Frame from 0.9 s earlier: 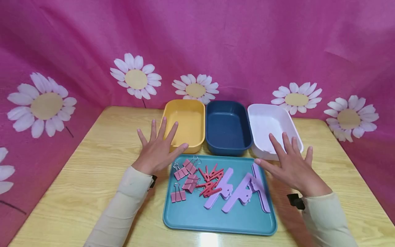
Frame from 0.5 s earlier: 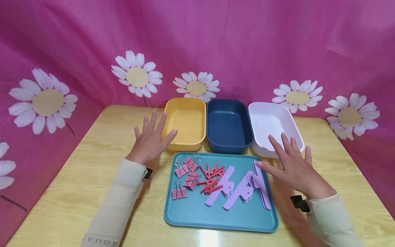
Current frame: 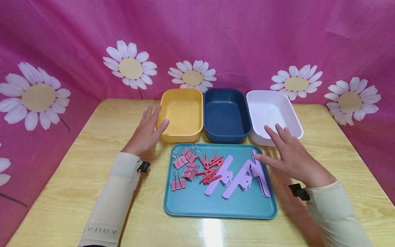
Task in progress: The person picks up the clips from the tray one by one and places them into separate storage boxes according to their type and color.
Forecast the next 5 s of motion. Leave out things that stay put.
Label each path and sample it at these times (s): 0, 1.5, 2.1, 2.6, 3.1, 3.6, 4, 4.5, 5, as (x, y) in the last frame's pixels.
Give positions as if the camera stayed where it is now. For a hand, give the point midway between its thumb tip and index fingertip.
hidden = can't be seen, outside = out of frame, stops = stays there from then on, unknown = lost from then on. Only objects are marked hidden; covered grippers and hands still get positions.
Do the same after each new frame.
long purple bag clip: (261, 174) (261, 174) (261, 174) (261, 176) (261, 173) (261, 172) (262, 165) (269, 143) (269, 122)
left hand: (168, 114) (169, 125) stops
right hand: (260, 141) (253, 161) (256, 167) (252, 170) (258, 166) (263, 161) (266, 154) (276, 134) (278, 114)

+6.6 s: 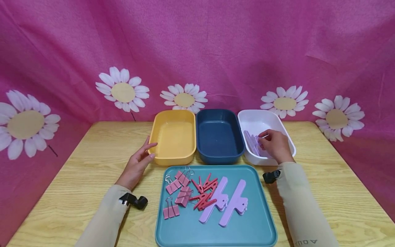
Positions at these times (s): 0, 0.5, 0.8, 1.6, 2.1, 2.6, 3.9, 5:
right hand: (259, 137) (258, 140) (258, 140) (258, 140) (258, 139) (254, 141) (250, 158) (242, 197)

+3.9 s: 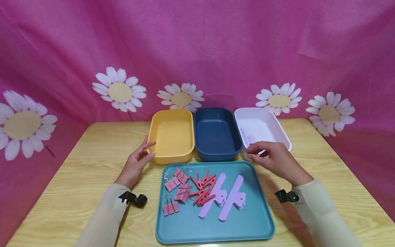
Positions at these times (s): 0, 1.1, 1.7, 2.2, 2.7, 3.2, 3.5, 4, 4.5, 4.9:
long purple bag clip: (232, 198) (232, 198) (232, 199) (231, 199) (231, 200) (232, 201) (234, 201) (232, 201) (235, 190) (236, 177)
right hand: (247, 154) (239, 192) (238, 197) (238, 196) (237, 195) (236, 194) (237, 192) (236, 192) (237, 183) (242, 169)

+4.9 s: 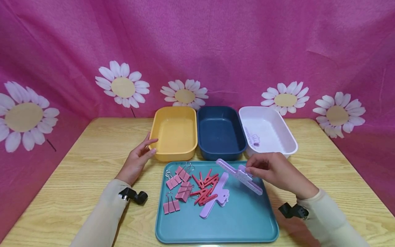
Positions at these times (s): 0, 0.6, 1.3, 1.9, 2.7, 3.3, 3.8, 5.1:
long purple bag clip: (239, 177) (248, 147) (255, 127) (260, 123) (268, 131) (265, 137) (263, 140) (262, 140)
right hand: (246, 169) (258, 140) (265, 123) (270, 120) (277, 127) (273, 133) (271, 135) (269, 138)

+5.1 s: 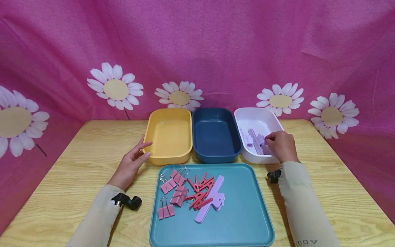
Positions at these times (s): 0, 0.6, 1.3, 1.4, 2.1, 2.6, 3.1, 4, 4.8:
right hand: (265, 139) (266, 138) (263, 130) (260, 127) (237, 158) (227, 178) (219, 190) (221, 199) (223, 199)

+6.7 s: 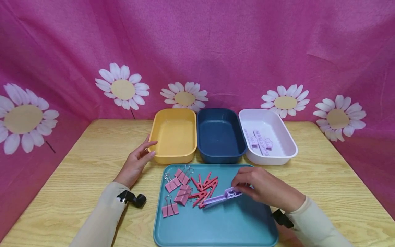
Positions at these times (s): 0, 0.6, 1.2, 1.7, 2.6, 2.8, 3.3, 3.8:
long purple bag clip: (225, 197) (226, 186) (231, 174) (245, 157) (272, 132) (276, 126) (278, 127) hidden
right hand: (234, 187) (237, 181) (242, 170) (255, 154) (283, 130) (286, 125) (286, 125) unknown

